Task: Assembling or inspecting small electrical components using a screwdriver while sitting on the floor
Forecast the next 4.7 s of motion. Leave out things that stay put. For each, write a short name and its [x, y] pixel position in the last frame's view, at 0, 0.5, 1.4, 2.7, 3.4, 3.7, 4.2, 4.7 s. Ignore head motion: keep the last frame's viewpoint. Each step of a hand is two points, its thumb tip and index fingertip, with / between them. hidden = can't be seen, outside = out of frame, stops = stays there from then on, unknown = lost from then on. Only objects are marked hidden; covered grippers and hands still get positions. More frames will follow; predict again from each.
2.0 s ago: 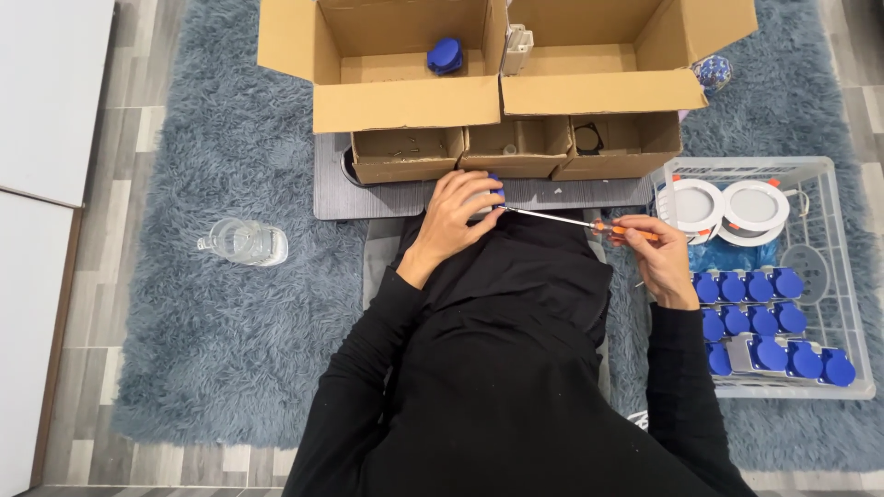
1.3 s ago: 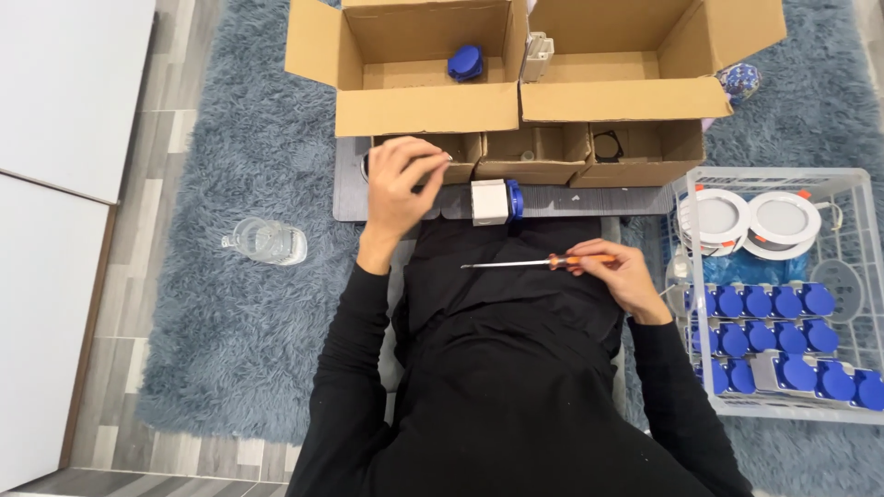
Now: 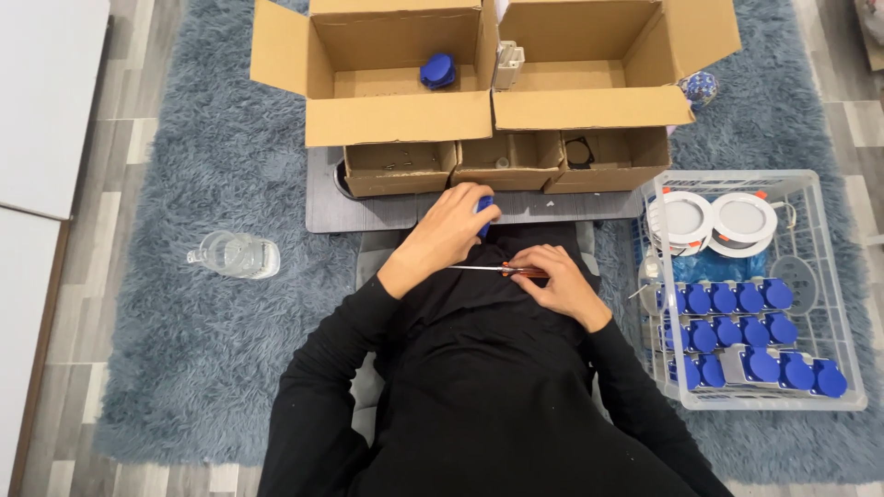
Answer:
orange-handled screwdriver: [492, 269] [494, 269] [520, 269] [489, 268] [528, 272] [525, 264] [514, 276] [509, 291]
blue capped socket with black back: [485, 214] [472, 209] [496, 249] [437, 217] [431, 227] [429, 234] [428, 244] [424, 246]
left hand: [474, 240]/[493, 214] [476, 235]/[487, 201] [516, 273]/[505, 246] [411, 210]/[433, 194] [408, 207]/[435, 212] [452, 227]/[444, 220] [454, 232]/[446, 239] [448, 231]/[441, 243]
right hand: [512, 280]/[512, 269] [510, 279]/[510, 267] [519, 232]/[510, 227] [514, 279]/[512, 264] [548, 295]/[549, 273] [542, 283]/[542, 266] [534, 294]/[530, 276] [527, 301]/[514, 300]

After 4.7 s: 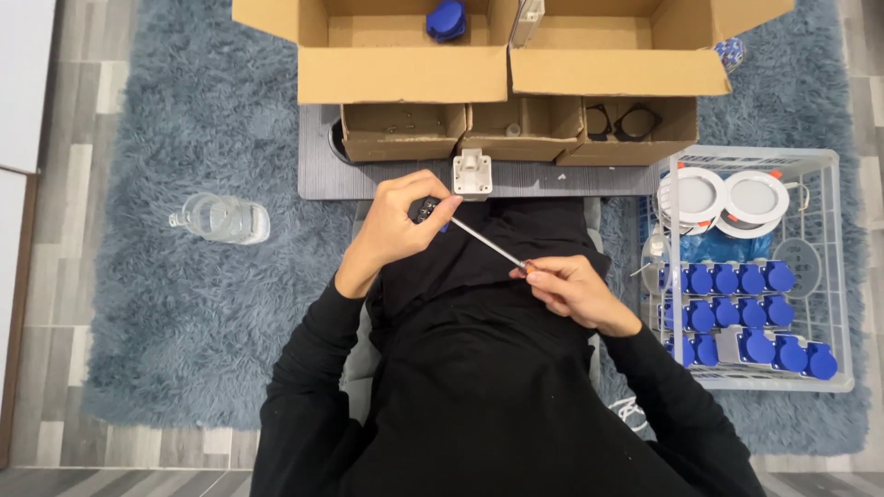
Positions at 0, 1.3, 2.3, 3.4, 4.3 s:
orange-handled screwdriver: [514, 261] [502, 260] [499, 255] [495, 259] [499, 244]
blue capped socket with black back: [430, 213] [425, 207] [413, 202] [423, 197] [391, 196]
left hand: [457, 197]/[448, 210] [450, 186]/[445, 204] [436, 181]/[429, 198] [442, 173]/[440, 199] [420, 186]/[410, 187]
right hand: [533, 272]/[519, 270] [516, 276]/[506, 273] [517, 276]/[514, 260] [513, 270]/[497, 264] [521, 261]/[518, 242]

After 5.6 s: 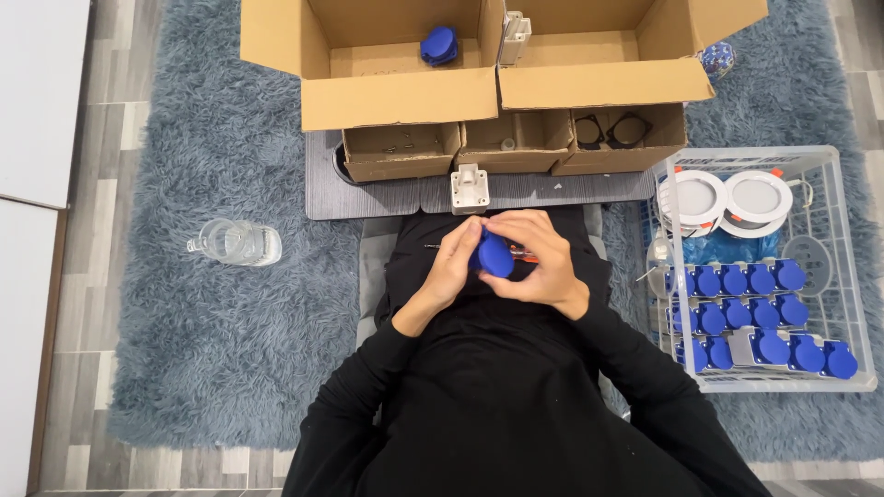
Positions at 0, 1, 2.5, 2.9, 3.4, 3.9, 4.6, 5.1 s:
blue capped socket with black back: [492, 254] [485, 260] [478, 239] [494, 241] [504, 228] [459, 154] [399, 53] [399, 53]
white square socket housing: [470, 189] [470, 189] [470, 189] [470, 189] [470, 189] [470, 189] [470, 189] [483, 201]
left hand: [474, 223]/[497, 237] [476, 224]/[507, 245] [501, 260]/[490, 216] [498, 256]/[509, 225] [514, 242]/[517, 203] [404, 54]/[389, 45] [473, 214]/[455, 175] [507, 223]/[486, 176]
right hand: [478, 274]/[487, 226] [470, 274]/[483, 230] [498, 262]/[496, 221] [500, 254]/[503, 215] [521, 238]/[526, 213] [552, 219]/[561, 195] [549, 207]/[539, 209] [499, 196]/[492, 193]

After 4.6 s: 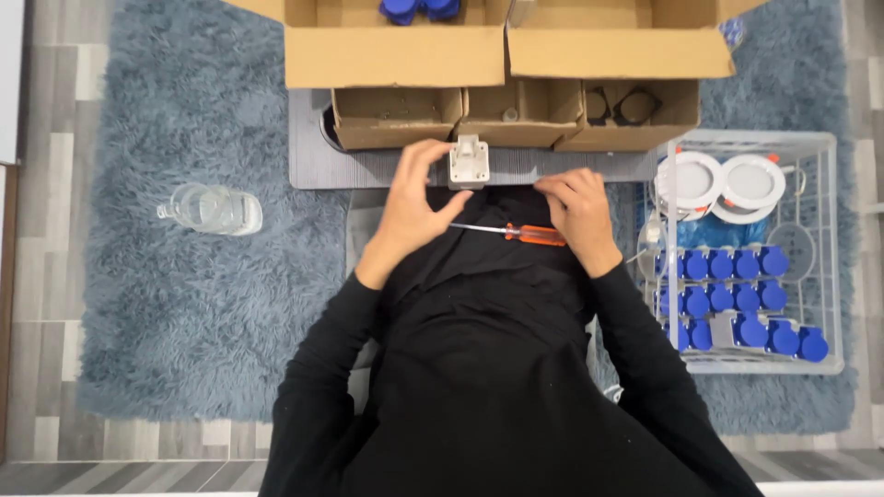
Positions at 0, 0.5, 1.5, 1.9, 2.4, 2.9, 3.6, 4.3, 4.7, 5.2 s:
white square socket housing: [468, 162] [484, 177] [486, 184] stops
left hand: [469, 189]/[451, 145] [502, 200]/[483, 148] [507, 202]/[488, 150] stops
right hand: [546, 184]/[536, 186] [497, 171]/[490, 167] [481, 171]/[475, 167] stops

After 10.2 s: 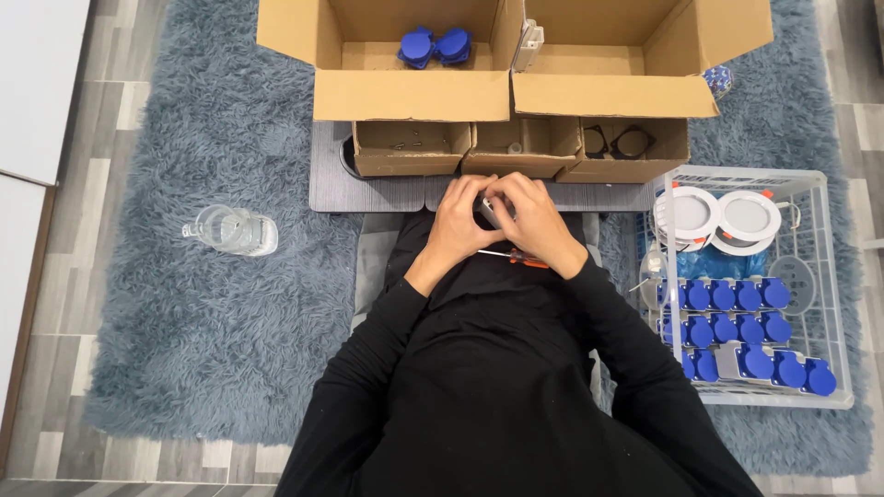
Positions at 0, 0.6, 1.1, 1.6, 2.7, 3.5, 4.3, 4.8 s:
right hand: [494, 199]/[487, 195] [494, 200]/[487, 196] [493, 199]/[486, 196] [495, 202]/[487, 200] outside outside [638, 429]/[677, 428] [701, 464]/[744, 471]

